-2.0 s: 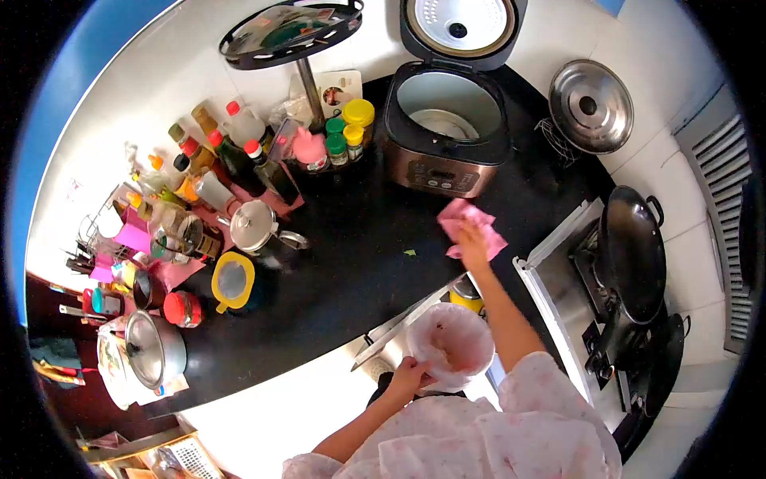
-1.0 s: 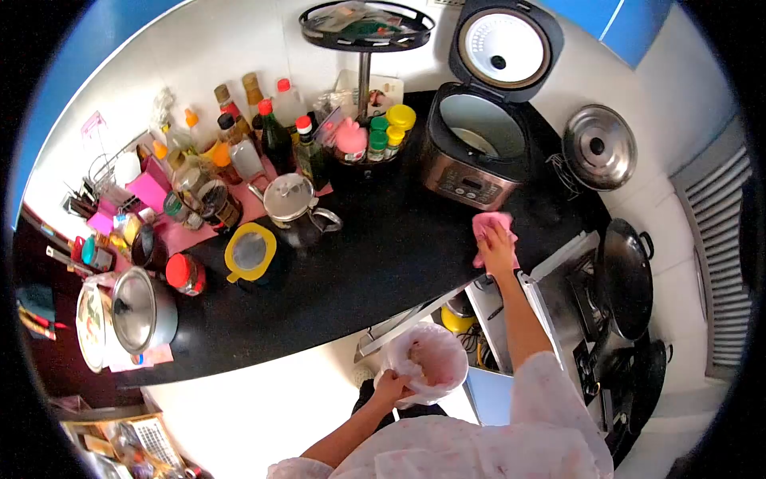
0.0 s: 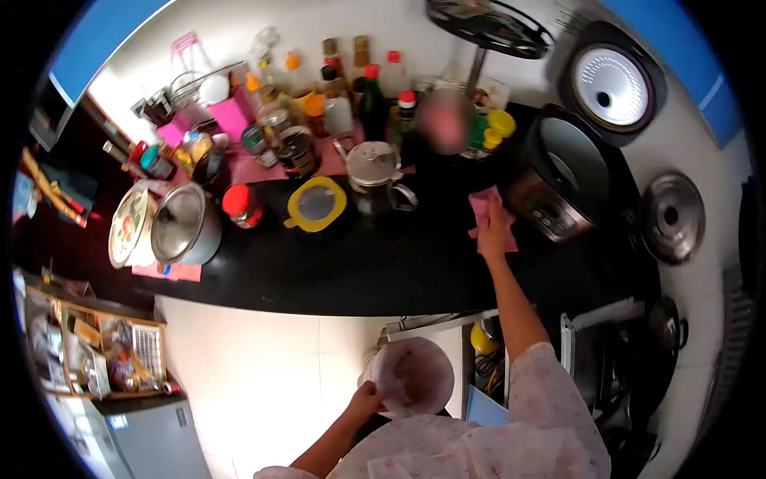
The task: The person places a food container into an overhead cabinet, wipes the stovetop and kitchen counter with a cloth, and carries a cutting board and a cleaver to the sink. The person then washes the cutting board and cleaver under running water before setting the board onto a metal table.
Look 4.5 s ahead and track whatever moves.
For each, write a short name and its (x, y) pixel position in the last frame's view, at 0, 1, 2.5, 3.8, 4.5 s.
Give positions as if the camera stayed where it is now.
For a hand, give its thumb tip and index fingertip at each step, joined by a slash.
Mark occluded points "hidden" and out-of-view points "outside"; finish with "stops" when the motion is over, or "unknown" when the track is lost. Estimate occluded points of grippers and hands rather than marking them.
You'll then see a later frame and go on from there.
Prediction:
pink cleaning cloth: (491, 218) (478, 248) (186, 318) (223, 284) (245, 250)
small waste bin with plastic liner: (410, 377) (287, 350) (220, 328) (228, 325) (256, 332)
left hand: (384, 392)/(380, 393) (272, 368)/(275, 370) (211, 339)/(214, 341) (223, 341)/(227, 344) (240, 350)/(244, 353)
right hand: (491, 208)/(494, 196) (467, 255)/(473, 243) (196, 320)/(185, 312) (241, 299)/(225, 288) (257, 251)/(251, 230)

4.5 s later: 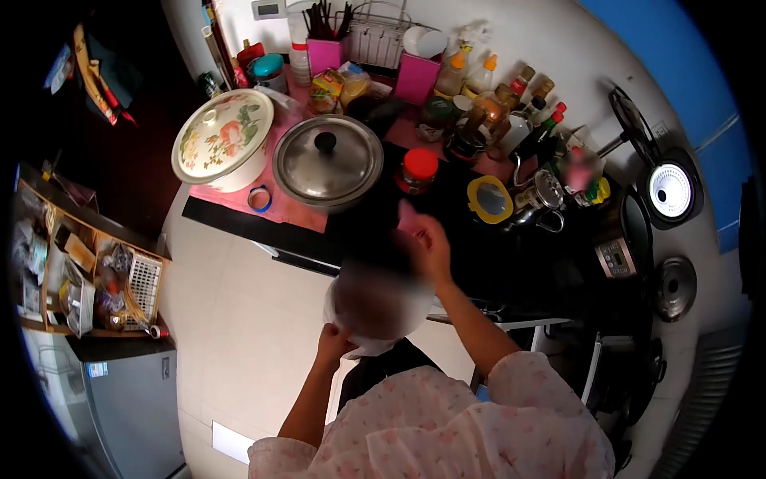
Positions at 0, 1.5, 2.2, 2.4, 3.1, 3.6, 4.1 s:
pink cleaning cloth: (410, 223) (505, 269) (514, 284) (591, 287) (525, 353) (478, 327) (435, 391)
small waste bin with plastic liner: (372, 309) (370, 311) (416, 323) (422, 330) (425, 337) (398, 355) (357, 357)
blue cabinet door with brown edge: (509, 323) (509, 323) (509, 323) (509, 323) (569, 334) (548, 357) (548, 357)
blue cabinet door with metal handle: hidden hidden hidden hidden (502, 313) (469, 306) (460, 342)
left hand: (351, 327)/(345, 330) (355, 325)/(348, 325) (392, 340)/(384, 337) (404, 342)/(397, 342) (405, 355)/(402, 354) (376, 376)/(372, 373) (336, 376)/(334, 375)
right hand: (425, 227)/(429, 205) (526, 276)/(527, 263) (535, 298)/(538, 286) (594, 298)/(601, 291) (505, 367)/(509, 349) (490, 315)/(496, 302) (442, 382)/(443, 367)

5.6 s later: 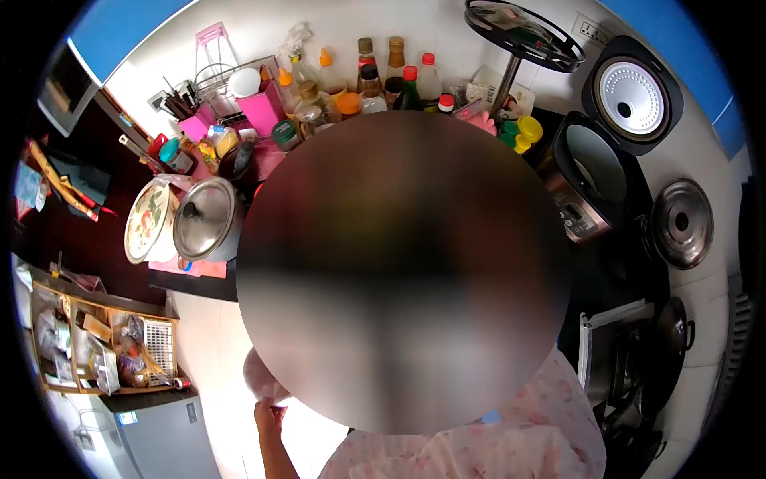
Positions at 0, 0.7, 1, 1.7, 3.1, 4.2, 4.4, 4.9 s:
pink cleaning cloth: hidden (246, 341) (286, 256) (253, 462) outside outside outside outside
small waste bin with plastic liner: (263, 376) (278, 345) (273, 357) (274, 474) outside outside outside outside
left hand: (269, 392)/(274, 390) (270, 368)/(269, 368) (272, 378)/(272, 380) outside outside outside outside outside
right hand: (471, 221)/(465, 212) (270, 312)/(256, 313) (289, 285)/(276, 276) (244, 457)/(241, 455) outside outside outside outside

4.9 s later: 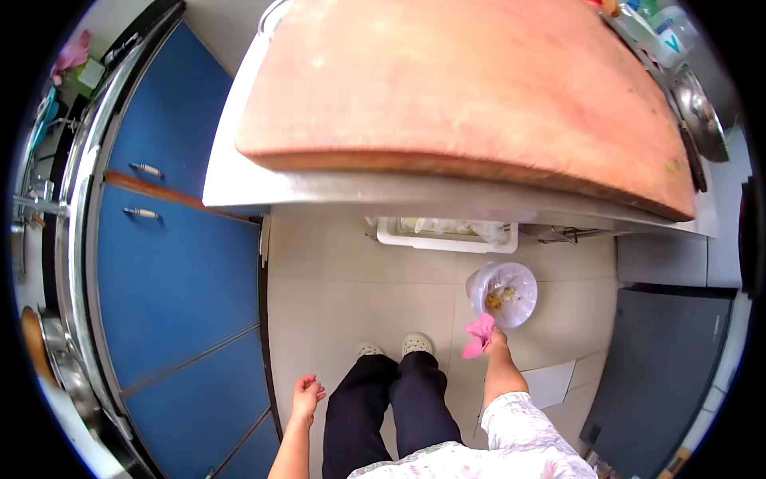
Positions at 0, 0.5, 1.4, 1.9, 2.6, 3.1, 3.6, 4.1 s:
pink cleaning cloth: (479, 335) (647, 349) (708, 228) (701, 260) (732, 217) hidden (33, 188) (41, 211)
small waste bin with plastic liner: (503, 295) (527, 297) (527, 297) (527, 297) hidden hidden hidden hidden
wooden cutting board: (461, 84) (461, 84) (477, 114) (421, 137) (297, 140) (41, 197) (64, 241) (73, 257)
cleaver with wooden handle: (664, 102) (664, 102) (655, 87) (621, 69) (650, 31) hidden hidden (44, 191)
left hand: (318, 386)/(316, 380) (250, 362)/(249, 348) (268, 66)/(256, 69) (172, 205)/(173, 217) (108, 227)/(133, 239) (48, 293)/(66, 295) (89, 320)/(103, 325) (104, 317)/(119, 327)
right hand: (489, 322)/(484, 322) (678, 289)/(673, 285) (701, 187)/(694, 177) (696, 199)/(679, 187) (711, 107)/(689, 92) unknown

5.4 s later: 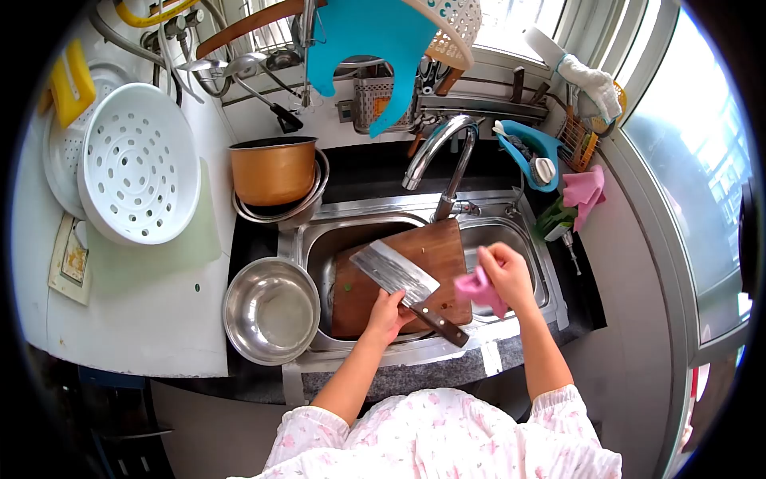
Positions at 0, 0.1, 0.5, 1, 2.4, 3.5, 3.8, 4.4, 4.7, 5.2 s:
pink cleaning cloth: (480, 289) (449, 258) (382, 256) (403, 256) (437, 259) (407, 289) (415, 275) (444, 242) (385, 313) (443, 250)
cleaver with wooden handle: (403, 281) (402, 277) (399, 289) (389, 281) (397, 290) (385, 289) (385, 292) (395, 306) (404, 289) (400, 308)
left hand: (411, 295)/(405, 281) (417, 299)/(408, 280) (415, 315)/(406, 290) (407, 315)/(397, 291) (406, 328)/(396, 302) (407, 320)/(405, 302) (400, 335)/(409, 315) (401, 357)/(413, 317) (403, 349)/(413, 323) (404, 361)/(418, 319)
right hand: (480, 243)/(481, 250) (442, 248)/(446, 243) (396, 253)/(386, 238) (400, 278)/(396, 258) (444, 243)/(441, 247) (425, 275)/(401, 271) (406, 301)/(399, 276) (441, 249)/(437, 234) (388, 330)/(376, 314) (444, 255)/(443, 244)

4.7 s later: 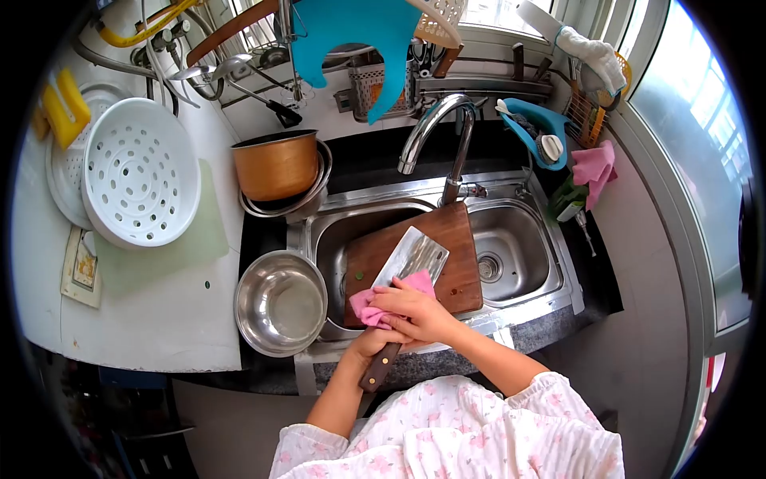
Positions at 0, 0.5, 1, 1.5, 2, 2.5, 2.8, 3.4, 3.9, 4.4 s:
pink cleaning cloth: (385, 301) (445, 234) (432, 247) (369, 284) (401, 262) (410, 237) (358, 291) (370, 286) (414, 288) (474, 270)
cleaver with wooden handle: (407, 275) (401, 295) (391, 291) (340, 288) (331, 291) (314, 296) (312, 300) (318, 302) (339, 285) (358, 283)
left hand: (408, 336)/(418, 309) (407, 349)/(421, 305) (398, 345)/(410, 299) (360, 355)/(358, 296) (354, 361)/(352, 300) (346, 364)/(334, 304) (343, 361)/(335, 305) (347, 366)/(339, 309) (357, 355)/(360, 295) (371, 349)/(379, 292)
right hand: (389, 317)/(376, 302) (445, 239)/(444, 229) (454, 250)/(454, 239) (372, 277)/(371, 269) (369, 275)/(360, 274) (379, 242)/(386, 234) (361, 278)/(351, 269) (350, 296)/(338, 295) (385, 306)/(379, 299) (498, 253)/(490, 243)

